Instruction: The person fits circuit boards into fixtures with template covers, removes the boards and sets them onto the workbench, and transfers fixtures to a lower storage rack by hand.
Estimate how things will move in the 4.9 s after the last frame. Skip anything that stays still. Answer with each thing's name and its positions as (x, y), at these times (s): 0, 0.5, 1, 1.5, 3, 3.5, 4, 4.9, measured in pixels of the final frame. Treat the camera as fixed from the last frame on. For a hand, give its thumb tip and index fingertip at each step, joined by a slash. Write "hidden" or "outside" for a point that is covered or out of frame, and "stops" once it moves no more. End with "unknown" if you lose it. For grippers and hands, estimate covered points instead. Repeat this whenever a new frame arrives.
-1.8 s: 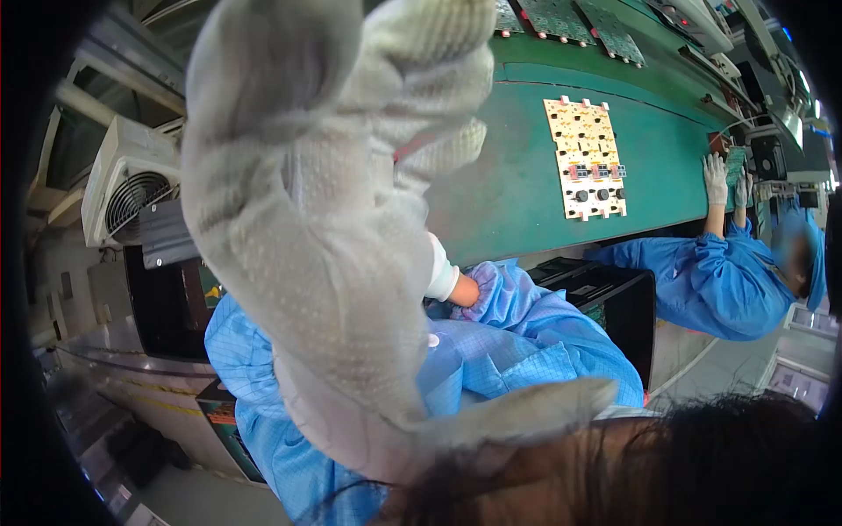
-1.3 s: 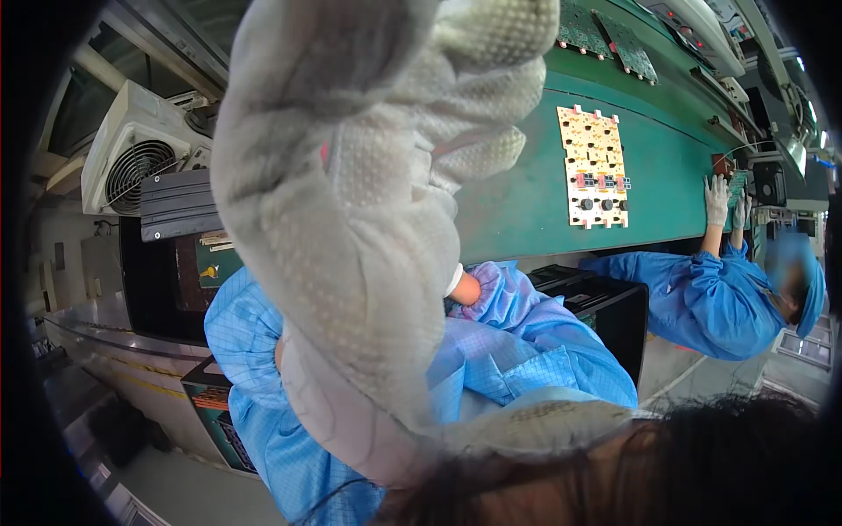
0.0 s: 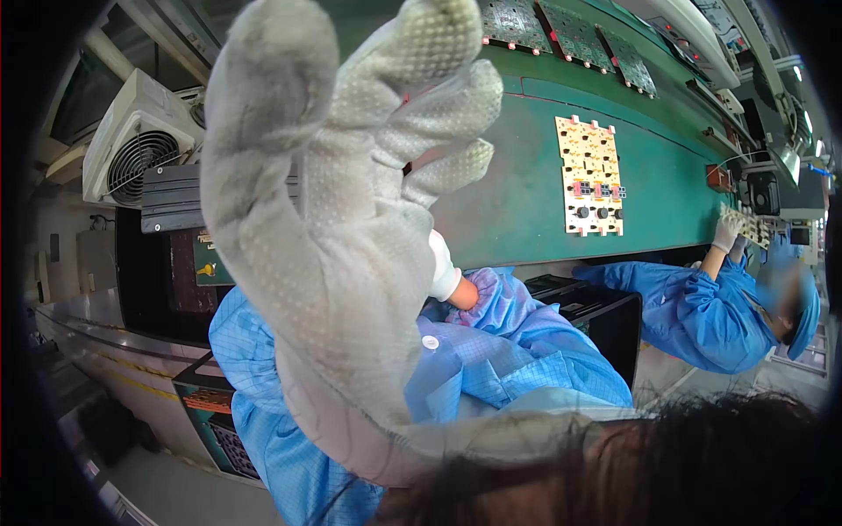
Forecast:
left hand: outside/(372, 12) outside/(315, 41) (250, 56)/(277, 78) (376, 24)/(361, 37) (422, 139)/(314, 34) (320, 150)/(269, 23) (281, 255)/(207, 146) (397, 242)/(407, 216)

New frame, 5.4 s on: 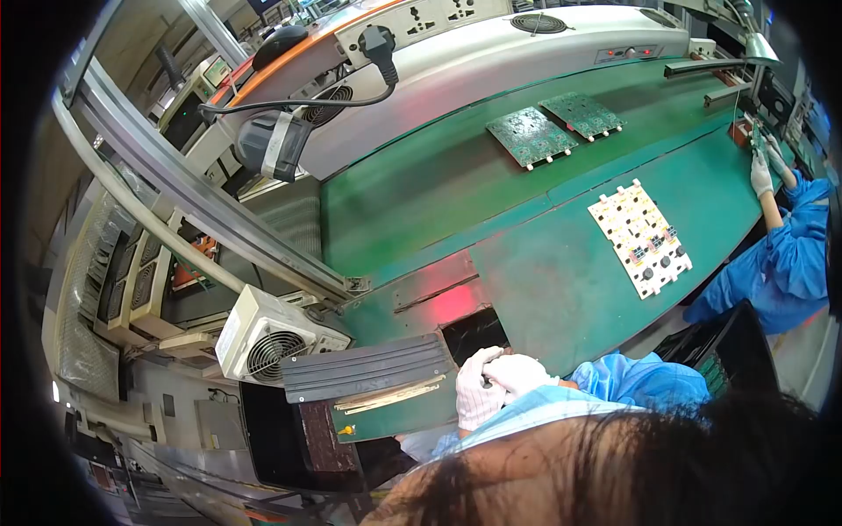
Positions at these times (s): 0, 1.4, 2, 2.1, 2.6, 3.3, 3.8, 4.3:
left hand: (497, 368)/(494, 354) (488, 365)/(474, 337) (505, 386)/(495, 353) (505, 387)/(491, 354) (516, 387)/(498, 352) (504, 390)/(483, 351) (503, 395)/(482, 350) (507, 390)/(498, 351)
right hand: (489, 389)/(485, 378) (488, 380)/(478, 364) (491, 379)/(483, 369) (493, 376)/(483, 368) (494, 370)/(491, 363) (491, 377)/(500, 376) stops

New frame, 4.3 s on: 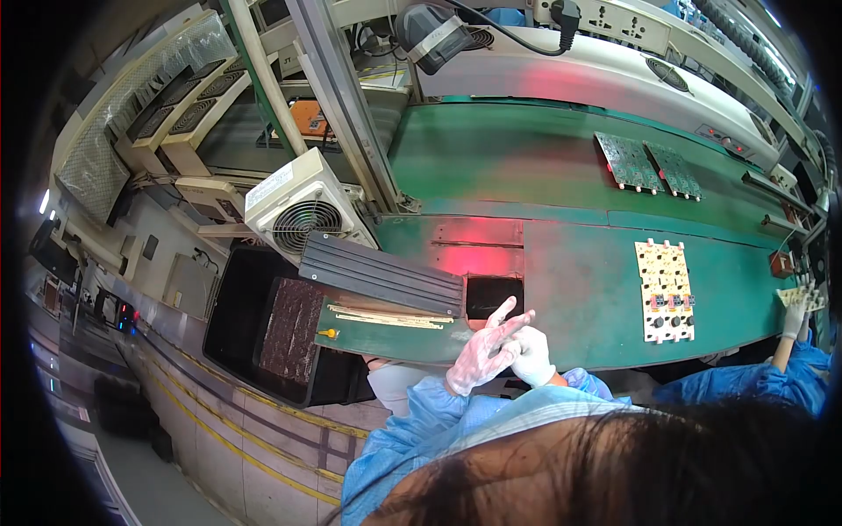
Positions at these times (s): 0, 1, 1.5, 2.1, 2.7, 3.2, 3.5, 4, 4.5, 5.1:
left hand: (516, 356)/(525, 316) (517, 350)/(513, 303) (520, 351)/(505, 301) (521, 364)/(536, 334) (522, 356)/(530, 326) (524, 359)/(529, 316) (524, 357)/(525, 313) (524, 357)/(531, 323) (526, 363)/(526, 314) (523, 359)/(536, 338)

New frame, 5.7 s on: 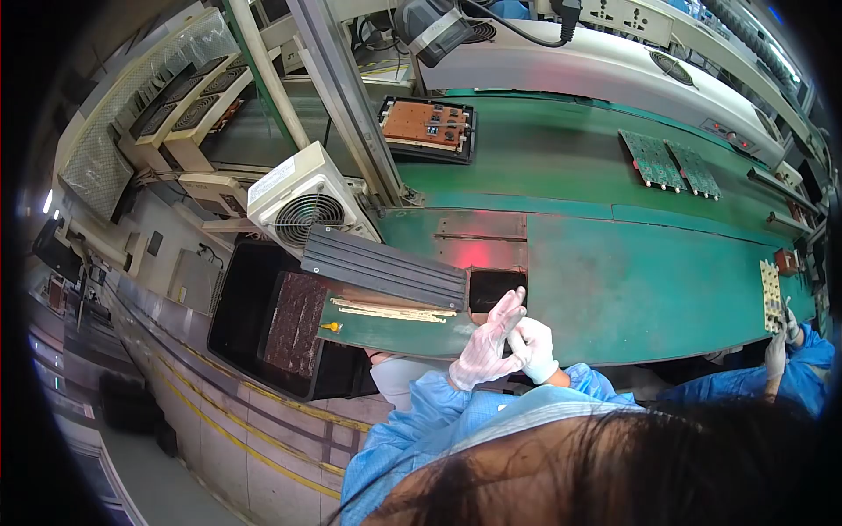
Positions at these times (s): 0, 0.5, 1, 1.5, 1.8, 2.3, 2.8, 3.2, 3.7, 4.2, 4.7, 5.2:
left hand: (526, 354)/(524, 306) (523, 359)/(538, 340) (525, 356)/(538, 326) (528, 356)/(527, 303) (524, 362)/(538, 348) (526, 356)/(539, 327) (525, 356)/(539, 334) (521, 356)/(537, 345) (521, 347)/(515, 292) (520, 340)/(509, 290) (514, 352)/(530, 314) (514, 341)/(506, 284)

